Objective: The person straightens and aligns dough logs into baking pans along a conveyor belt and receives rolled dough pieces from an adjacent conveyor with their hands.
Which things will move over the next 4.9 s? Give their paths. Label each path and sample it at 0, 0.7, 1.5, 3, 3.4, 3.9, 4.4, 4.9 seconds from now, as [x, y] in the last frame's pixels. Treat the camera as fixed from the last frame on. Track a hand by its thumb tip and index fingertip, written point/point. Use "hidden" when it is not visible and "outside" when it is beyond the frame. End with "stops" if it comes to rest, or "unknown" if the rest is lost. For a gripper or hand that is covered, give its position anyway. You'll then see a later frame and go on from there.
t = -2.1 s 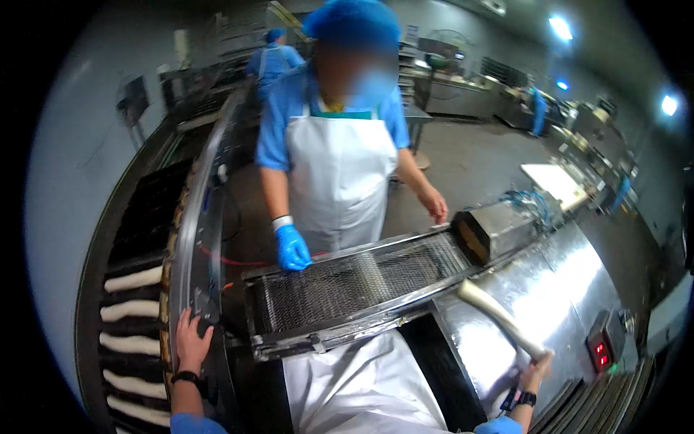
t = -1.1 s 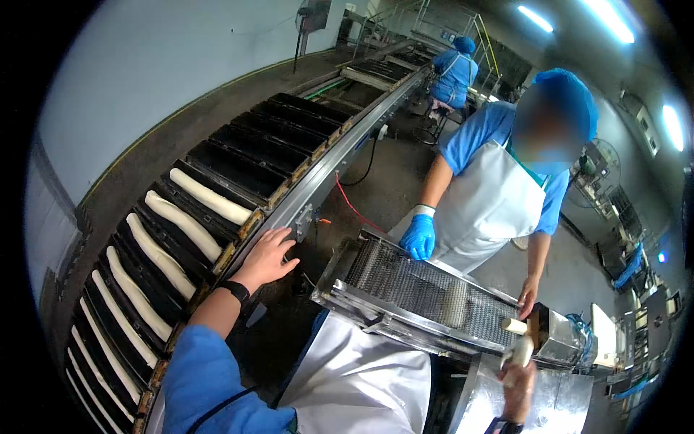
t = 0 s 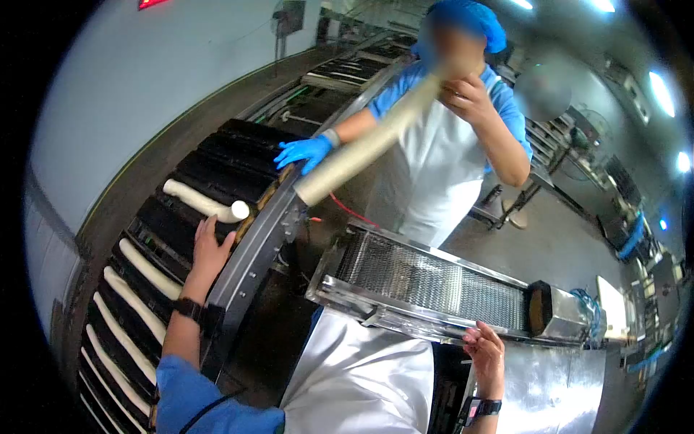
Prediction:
dough log: [206, 203] [216, 178] [222, 171] stops
dough log: hidden hidden [511, 298] [234, 171] [241, 168] [242, 162] [235, 170] [219, 185]
black multi-slot baking pan: [215, 181] [237, 154] [245, 148] [236, 150] [248, 148] [185, 198] stops
left hand: [231, 235]/[213, 217] [247, 194]/[239, 179] [263, 194]/[257, 188] [254, 194]/[247, 186] [259, 191]/[241, 174] [269, 185]/[238, 167] [249, 176]/[223, 164] [237, 169]/[203, 190]
right hand: [483, 337]/[480, 323] [456, 339]/[451, 330] [482, 306]/[496, 291] [388, 281]/[383, 251] [460, 352]/[470, 339] [459, 345]/[465, 333] [463, 346]/[471, 335] [470, 353]/[477, 343]

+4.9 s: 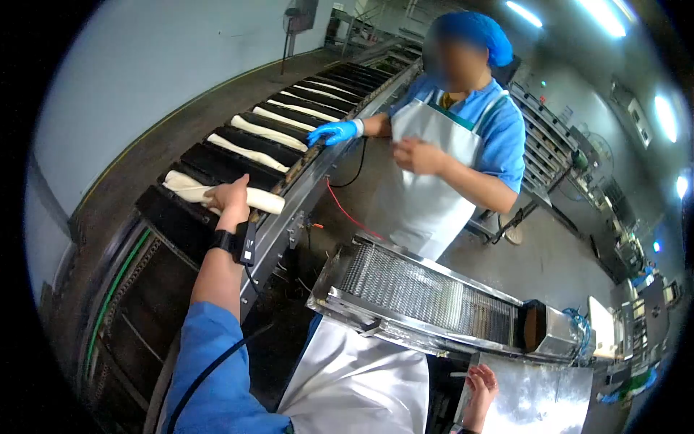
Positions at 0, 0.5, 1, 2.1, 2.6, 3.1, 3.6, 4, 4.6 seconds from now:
dough log: [226, 194] [140, 218] [132, 277] [123, 267] [114, 264] stops
dough log: hidden hidden [525, 328] [460, 260] [169, 204] [157, 229] [155, 219] stops
left hand: [245, 175]/[205, 196] [117, 187]/[121, 183] [130, 266]/[116, 255] [160, 280]/[139, 263] [206, 222]/[190, 201] [151, 231]/[155, 228] [133, 222]/[121, 211] [183, 183]/[187, 183] [270, 209]/[273, 205]
right hand: [475, 375]/[482, 365] [463, 356]/[467, 345] [464, 320]/[467, 309] [546, 241]/[517, 206] [390, 337]/[366, 282] [458, 324]/[452, 304] [594, 310]/[590, 294] [559, 357]/[554, 351] [505, 358]/[510, 355]

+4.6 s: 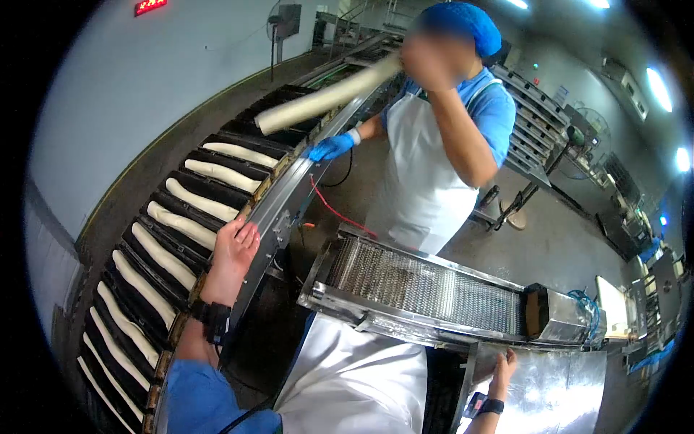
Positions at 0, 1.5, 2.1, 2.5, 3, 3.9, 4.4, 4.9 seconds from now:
dough log: hidden [522, 311] [515, 307] [505, 307] [484, 280] [231, 165] stops
black multi-slot baking pan: [276, 117] [250, 150] [251, 153] [250, 152] [232, 150] [257, 148] [269, 149] [265, 145]
left hand: [238, 220]/[244, 216] [250, 197]/[231, 201] [256, 212]/[215, 203] [254, 205]/[213, 205] [245, 199]/[207, 199] [255, 204]/[214, 201] stops
right hand: [499, 354]/[506, 349] [485, 361]/[487, 355] [485, 309]/[500, 295] [489, 317]/[494, 303] [473, 256]/[477, 253] [484, 355]/[505, 349] [492, 340]/[515, 327] [487, 337]/[514, 323]

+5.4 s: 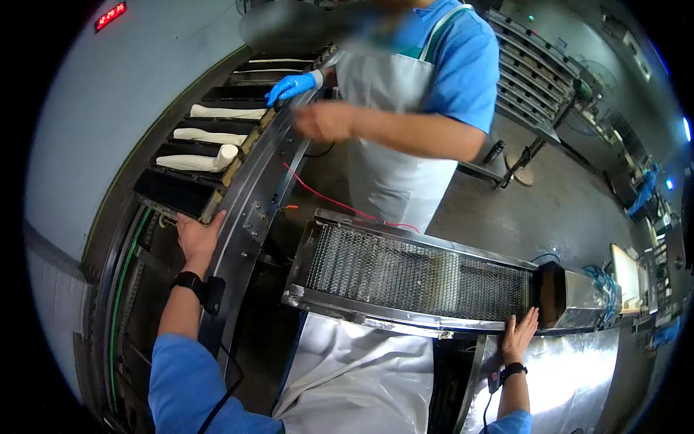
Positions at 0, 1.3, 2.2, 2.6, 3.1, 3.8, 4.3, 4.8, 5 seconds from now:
dough log: hidden [544, 289] [326, 290] [113, 309] stops
black multi-slot baking pan: [208, 141] [202, 143] [178, 159] [173, 159] [187, 156] [161, 207] stops
left hand: [222, 214]/[177, 214] [219, 213]/[174, 215] [221, 215]/[175, 219] [218, 214]/[172, 219] [192, 214]/[165, 229] [232, 255]/[241, 235] [249, 244]/[246, 220] stops
right hand: [514, 316]/[534, 306] [526, 305]/[530, 288] [550, 165]/[528, 148] [328, 330]/[317, 234] [504, 376]/[516, 368] [495, 336]/[523, 334] unknown

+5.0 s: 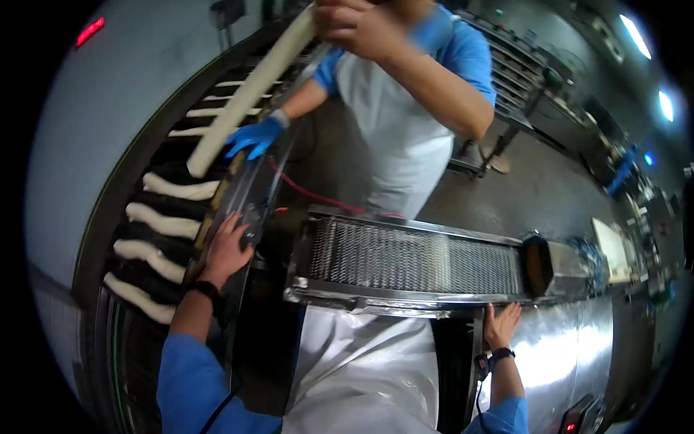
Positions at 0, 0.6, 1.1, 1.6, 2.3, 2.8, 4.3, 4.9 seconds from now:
dough log: hidden hidden [526, 271] [526, 271] [503, 268] [514, 310] [276, 167] [166, 239]
right hand: [490, 305]/[515, 303] [491, 305]/[516, 303] [498, 295]/[520, 295] [503, 292]/[519, 279] [483, 275]/[486, 264] [513, 337]/[520, 331] [322, 252]/[292, 183] [477, 329]/[466, 317]

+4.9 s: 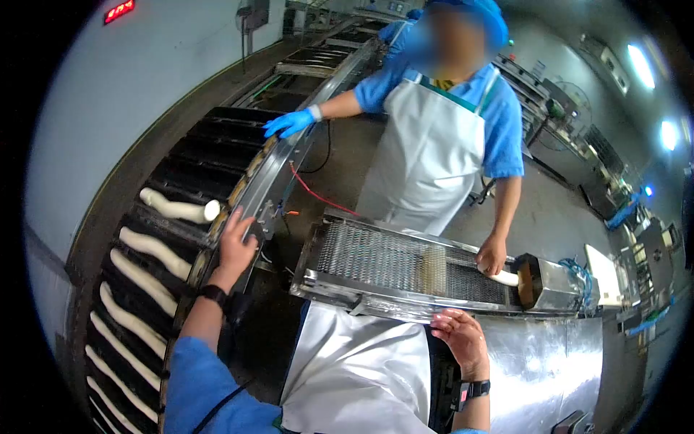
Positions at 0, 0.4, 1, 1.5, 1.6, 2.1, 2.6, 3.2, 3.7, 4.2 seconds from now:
dough log: [179, 208] [174, 231] [162, 229] [168, 194] stops
dough log: hidden hidden hidden [512, 282] [512, 282] [498, 278] [487, 270] [261, 120] [193, 170] [186, 179]
black multi-slot baking pan: [208, 163] [208, 163] [206, 173] [213, 161] [218, 160] [228, 149] [220, 138] [195, 139] [213, 140] [217, 147]
left hand: [249, 236]/[250, 218] [207, 227]/[191, 219] [200, 231]/[183, 220] [208, 224]/[196, 203] [211, 223]/[201, 205] [220, 199]/[212, 188] [215, 176]/[209, 176] [203, 184]/[191, 167] [216, 188]/[208, 169] [232, 184]/[223, 189]
right hand: [457, 323]/[447, 312] [474, 333]/[465, 323] [480, 316]/[478, 310] [485, 288]/[506, 283] [488, 289]/[509, 284] [489, 287]/[493, 272] [463, 279]/[464, 271] [315, 64]/[317, 47] [439, 281]/[451, 264] [485, 304]/[505, 308]

